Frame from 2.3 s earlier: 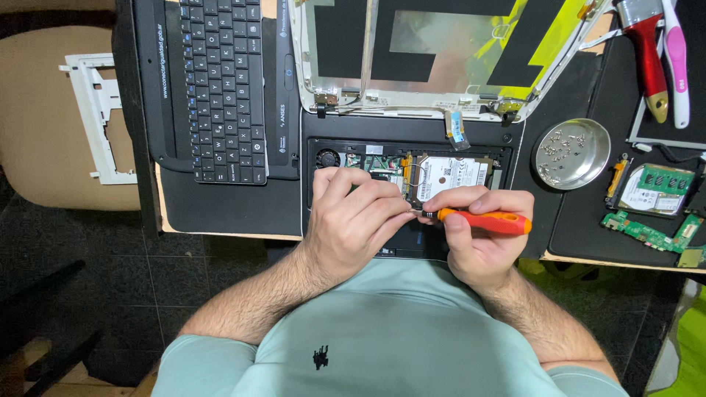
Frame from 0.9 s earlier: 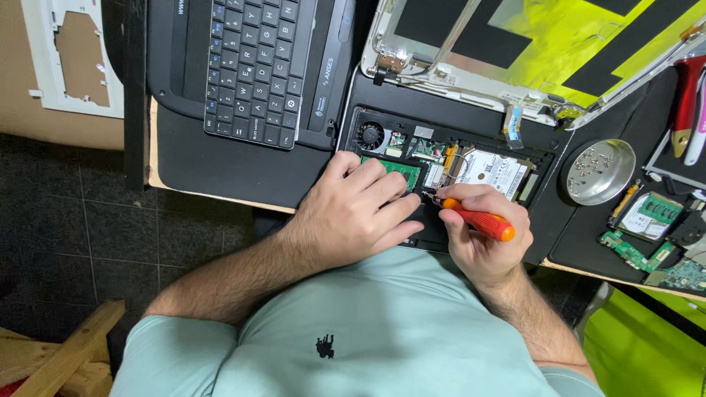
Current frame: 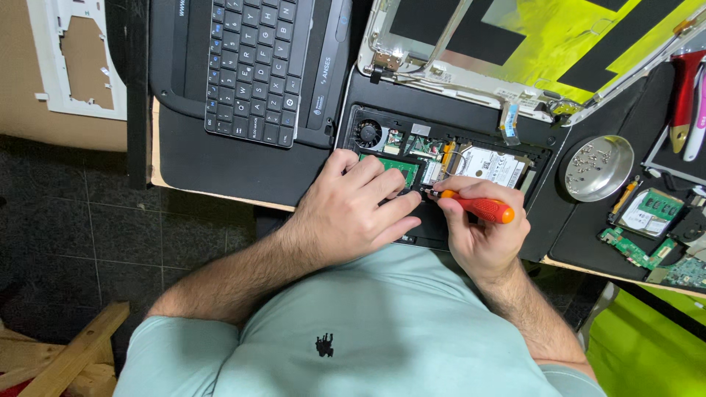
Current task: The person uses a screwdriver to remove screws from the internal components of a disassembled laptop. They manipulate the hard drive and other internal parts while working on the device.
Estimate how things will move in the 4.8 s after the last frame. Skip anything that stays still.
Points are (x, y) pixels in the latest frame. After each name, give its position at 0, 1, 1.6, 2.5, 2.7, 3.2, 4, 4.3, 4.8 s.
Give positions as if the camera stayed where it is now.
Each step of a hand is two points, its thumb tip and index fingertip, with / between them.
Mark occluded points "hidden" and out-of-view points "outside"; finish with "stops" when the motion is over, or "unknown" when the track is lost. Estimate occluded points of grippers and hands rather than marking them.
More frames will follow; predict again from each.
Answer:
orange-red screwdriver: (477, 206) (455, 211) hidden hidden hidden hidden hidden hidden hidden
left hand: (421, 216)/(416, 196) (421, 217)/(417, 199) (424, 215)/(422, 200) (421, 214)/(403, 204) (426, 213)/(408, 203) (424, 213)/(408, 204) (418, 209)/(400, 205) stops
right hand: (438, 199)/(463, 193) (428, 206)/(445, 195) (452, 208)/(460, 212) (459, 212)/(443, 213) (451, 206)/(449, 218) (446, 209)/(444, 201) (447, 208)/(440, 216) (445, 207)/(440, 201) (454, 211)/(442, 204)

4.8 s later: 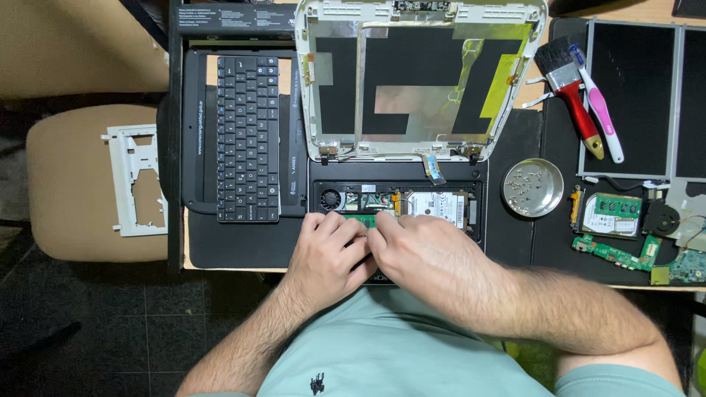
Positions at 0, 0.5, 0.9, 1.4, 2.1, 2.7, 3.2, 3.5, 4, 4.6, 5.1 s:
orange-red screwdriver: hidden (417, 230) (459, 273) (562, 260) (570, 223) (583, 221) (572, 218) (607, 223) (564, 217) (592, 216) (484, 224)
left hand: (379, 249)/(363, 251) (385, 251)/(380, 239) (383, 253)/(386, 235) (387, 256)/(390, 236) (383, 251)/(389, 238) (381, 248)/(385, 236) (384, 249)/(387, 237) (381, 247)/(385, 236) (381, 247)/(385, 236) (383, 249)/(381, 236) (414, 237)/(403, 222)
right hand: (401, 243)/(391, 239) (429, 239)/(422, 230) (450, 276)/(501, 254) (557, 260)/(549, 251) (539, 205)/(563, 211) (574, 225)/(561, 234) (561, 223)/(556, 225) (577, 222)/(577, 213) (541, 207)/(569, 205) (578, 206)/(599, 207) (483, 225)/(496, 206)

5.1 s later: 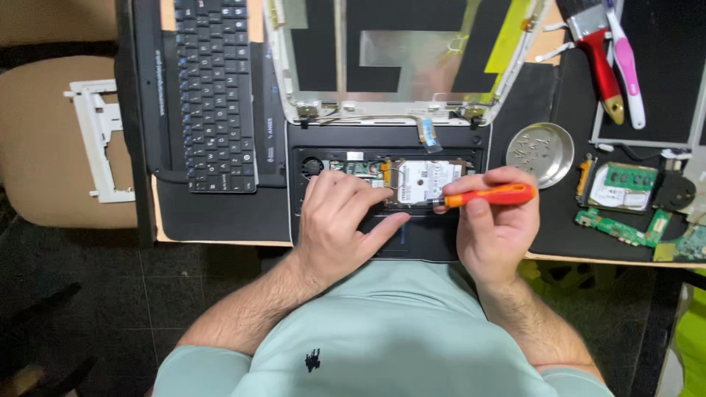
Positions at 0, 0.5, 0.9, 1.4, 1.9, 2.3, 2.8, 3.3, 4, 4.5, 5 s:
orange-red screwdriver: (483, 197) (461, 201) (458, 207) (454, 207) (456, 210) (461, 205) (328, 210) (322, 210) (312, 213) stops
left hand: (404, 213)/(391, 195) (397, 205)/(397, 202) (395, 204)/(395, 202) (396, 202)/(394, 202) (399, 205)/(396, 196) (308, 223)/(315, 221) (290, 234)/(282, 221) (279, 230)/(276, 222) (280, 227)/(278, 221) (290, 226)/(287, 215) (295, 225)/(291, 213)
right hand: (482, 200)/(498, 178) (453, 202)/(473, 184) (446, 208)/(468, 190) (437, 208)/(460, 189) (440, 211)/(462, 187) (443, 208)/(482, 165) (312, 214)/(317, 195) (307, 210)/(309, 194) (298, 214)/(301, 198) stops

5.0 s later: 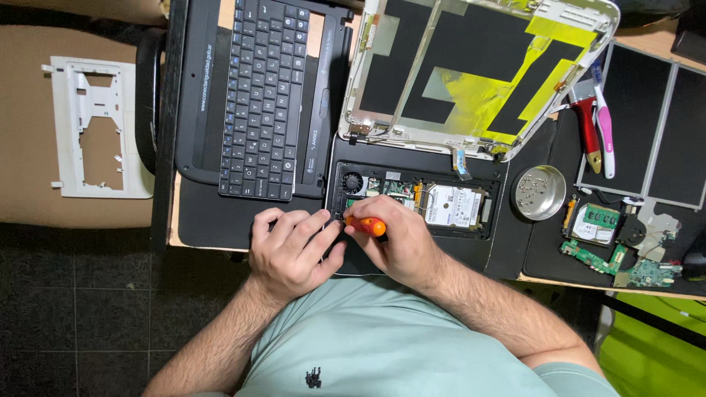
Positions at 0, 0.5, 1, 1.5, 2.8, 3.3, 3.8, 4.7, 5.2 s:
left hand: (342, 237)/(339, 225) (340, 238)/(334, 228) (338, 238)/(332, 229) (337, 238)/(332, 229) (337, 237)/(331, 230) (339, 237)/(333, 227) (335, 236)/(327, 240) (346, 220)/(343, 232) (338, 217)/(335, 234)
right hand: (347, 226)/(354, 214) (350, 224)/(363, 211) (353, 220)/(365, 207) (351, 225)/(364, 214) (355, 226)/(365, 217) (345, 229)/(355, 217) (339, 242)/(352, 231) (335, 239)/(341, 224) (326, 237)/(333, 223)

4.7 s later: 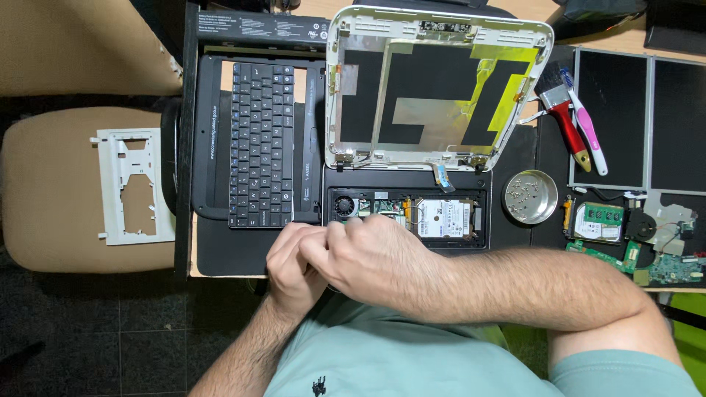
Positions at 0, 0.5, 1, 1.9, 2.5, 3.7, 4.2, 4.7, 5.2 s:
orange-red screwdriver: hidden hidden hidden hidden hidden (439, 276) (451, 288) (574, 250) (580, 212)
left hand: (335, 235)/(334, 247) (330, 234)/(330, 251) (335, 240)/(335, 248) (338, 254)/(327, 253) (337, 249)/(329, 252) (343, 254)/(339, 243) (347, 249)/(347, 245) (338, 238)/(338, 226) (340, 236)/(346, 235)
right hand: (325, 253)/(332, 240) (317, 252)/(325, 240) (327, 255)/(331, 244) (333, 248)/(333, 240) (338, 244)/(344, 239) (430, 276)/(432, 275) (440, 286)/(446, 283) (576, 250)/(559, 240) (574, 206)/(588, 204)

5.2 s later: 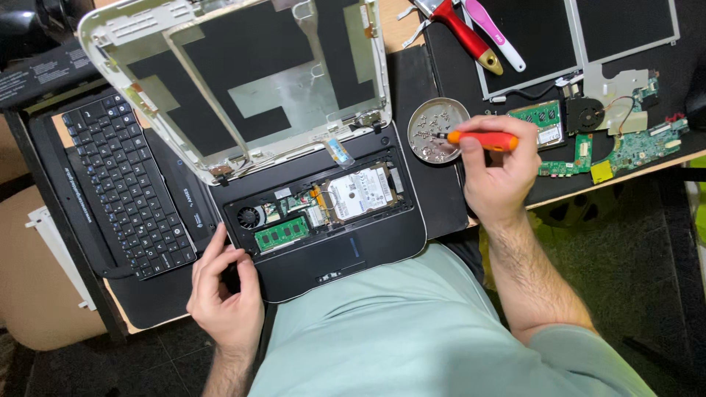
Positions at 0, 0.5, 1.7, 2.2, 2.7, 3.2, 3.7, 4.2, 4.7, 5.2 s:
orange-red screwdriver: (478, 139) (464, 136) (274, 160) (274, 180) (274, 182) (222, 193) (224, 205) (228, 203) hidden hidden
left hand: (239, 253)/(242, 251) (256, 240)/(250, 238) (241, 220)/(221, 215) (242, 214)/(235, 211) (242, 213)/(241, 214) (238, 240)/(212, 228) (245, 242)/(215, 230) (247, 240)/(217, 227) stops
right hand: (468, 135)/(485, 126) (446, 130)/(464, 127) (257, 177)/(268, 126) (260, 195)/(266, 158) (259, 198)/(265, 163) (210, 209)/(196, 178) (212, 212)/(197, 195) (220, 210)/(207, 199) (196, 219)/(205, 214) (218, 217)/(217, 201)

